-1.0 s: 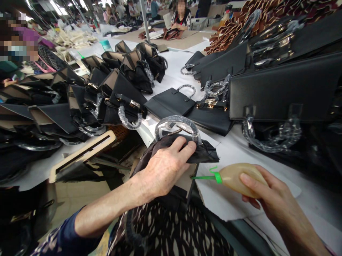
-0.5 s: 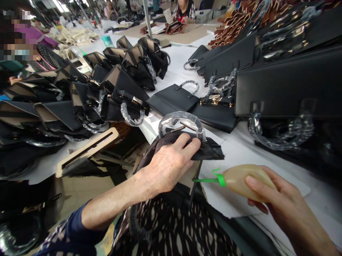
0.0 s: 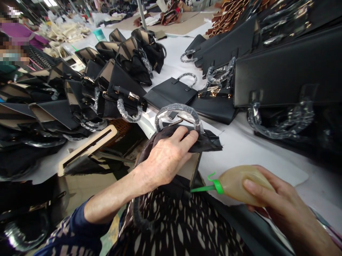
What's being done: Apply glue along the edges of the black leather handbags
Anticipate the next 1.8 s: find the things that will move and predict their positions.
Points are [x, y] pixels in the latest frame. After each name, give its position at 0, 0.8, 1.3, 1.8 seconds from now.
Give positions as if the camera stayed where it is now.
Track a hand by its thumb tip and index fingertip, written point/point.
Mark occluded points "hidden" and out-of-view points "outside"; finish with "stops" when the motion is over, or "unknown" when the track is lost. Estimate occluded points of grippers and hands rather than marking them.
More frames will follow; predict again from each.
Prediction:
glue bottle with green nozzle: [243, 185] [249, 182] [250, 203] hidden
right hand: [243, 178]/[240, 177] [250, 178]/[250, 173] [252, 198]/[249, 187] unknown

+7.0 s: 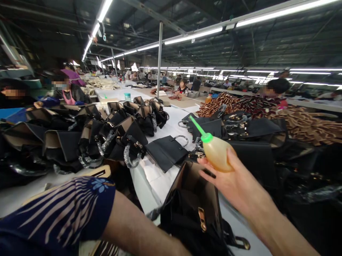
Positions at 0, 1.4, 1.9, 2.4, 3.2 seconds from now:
glue bottle with green nozzle: [217, 153] [213, 161] [216, 164] [229, 172] [240, 176]
black leather handbag with wrapped handles: [193, 212] [184, 188] [185, 186] [192, 194] [194, 202]
left hand: [182, 217]/[190, 208] [181, 171]/[171, 162] [175, 172]/[175, 158] [176, 174]/[190, 175] [171, 176]/[177, 171]
right hand: [224, 149]/[211, 147] [225, 155]/[206, 156] [230, 158]/[204, 159] [247, 165]/[213, 164] [245, 167]/[225, 166]

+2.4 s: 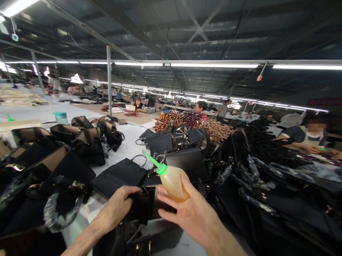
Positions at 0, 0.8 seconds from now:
glue bottle with green nozzle: [175, 183] [184, 182]
black leather handbag with wrapped handles: [150, 222] [153, 230]
left hand: [131, 207]/[147, 200] [125, 212]/[133, 201]
right hand: [183, 173]/[164, 180] [186, 173]/[175, 176]

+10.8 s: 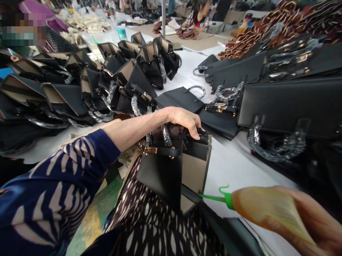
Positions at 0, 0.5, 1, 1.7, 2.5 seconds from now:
black leather handbag with wrapped handles: [174, 165] [178, 161] [177, 133] [170, 134] [166, 145]
left hand: [198, 141]/[197, 142] [199, 136]/[196, 136] [202, 121]/[197, 121] [189, 135]/[195, 136] [181, 150]/[189, 149]

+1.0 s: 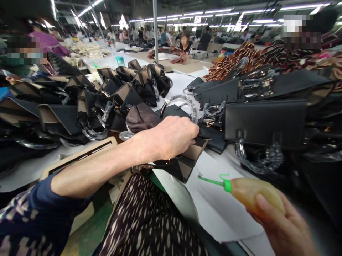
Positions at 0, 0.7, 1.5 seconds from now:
black leather handbag with wrapped handles: [168, 151] [162, 153] [157, 164]
left hand: [189, 139]/[186, 139] [179, 152]/[184, 153] [171, 168]/[179, 167]

